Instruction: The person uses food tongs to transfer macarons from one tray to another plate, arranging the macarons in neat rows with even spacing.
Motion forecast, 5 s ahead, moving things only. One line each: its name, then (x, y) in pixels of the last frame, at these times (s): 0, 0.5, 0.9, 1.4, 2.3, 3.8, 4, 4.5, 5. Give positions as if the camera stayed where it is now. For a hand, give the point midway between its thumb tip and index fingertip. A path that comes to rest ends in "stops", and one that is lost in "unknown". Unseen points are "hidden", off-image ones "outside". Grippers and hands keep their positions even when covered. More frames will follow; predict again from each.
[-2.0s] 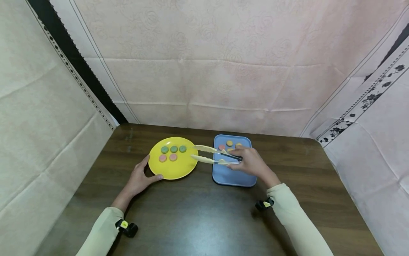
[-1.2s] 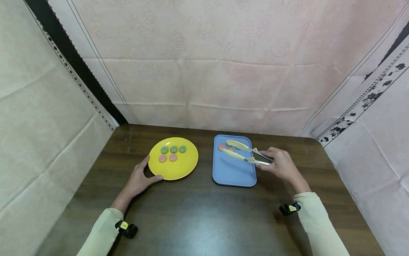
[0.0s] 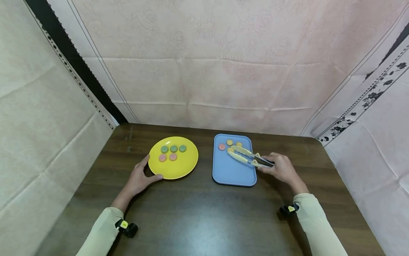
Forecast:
tongs with pale yellow tips: (254, 159) (254, 159) (247, 155) (228, 152) (207, 158) (251, 149) (257, 150) (261, 153) (261, 154)
yellow macaron: (231, 149) (231, 149) (223, 146) (203, 145) (183, 154) stops
right hand: (258, 163) (258, 164) (252, 161) (234, 158) (212, 161) (256, 154) (262, 155) (266, 158) (266, 159)

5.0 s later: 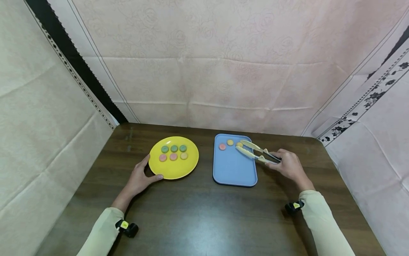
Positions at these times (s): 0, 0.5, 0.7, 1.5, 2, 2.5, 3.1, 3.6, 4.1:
tongs with pale yellow tips: (262, 154) (262, 153) (261, 154) (229, 151) (196, 160) (187, 167) (190, 163) (220, 150) (244, 149)
yellow macaron: (240, 144) (240, 144) (239, 144) (203, 143) (169, 155) (162, 164) (162, 167) stops
right hand: (267, 159) (266, 158) (266, 159) (235, 157) (201, 163) (192, 168) (196, 166) (226, 153) (248, 154)

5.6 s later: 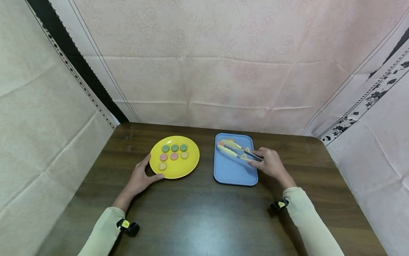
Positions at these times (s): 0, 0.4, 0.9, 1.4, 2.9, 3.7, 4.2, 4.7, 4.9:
tongs with pale yellow tips: (243, 153) (230, 154) (210, 158) (200, 165) (243, 146) (253, 149) stops
pink macaron: (220, 144) (205, 145) (185, 153) (175, 162) stops
right hand: (247, 158) (236, 158) (216, 162) (206, 167) (248, 151) (258, 154) stops

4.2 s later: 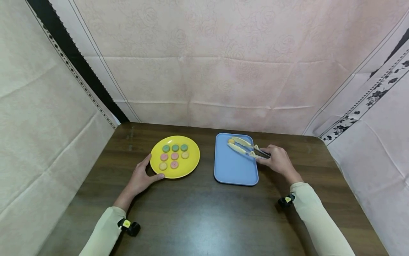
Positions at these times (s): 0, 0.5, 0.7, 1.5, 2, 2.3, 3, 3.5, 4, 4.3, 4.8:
tongs with pale yellow tips: (252, 149) (253, 150) (251, 149) (225, 155) (211, 160) (208, 161) (210, 162) (237, 154) (267, 149) (282, 154) (288, 160)
yellow macaron: (231, 142) (231, 141) (229, 139) (199, 148) (186, 158) (185, 160) (185, 164) stops
right hand: (256, 155) (256, 154) (256, 154) (230, 159) (217, 163) (214, 165) (217, 165) (241, 161) (270, 157) (285, 162) (292, 166)

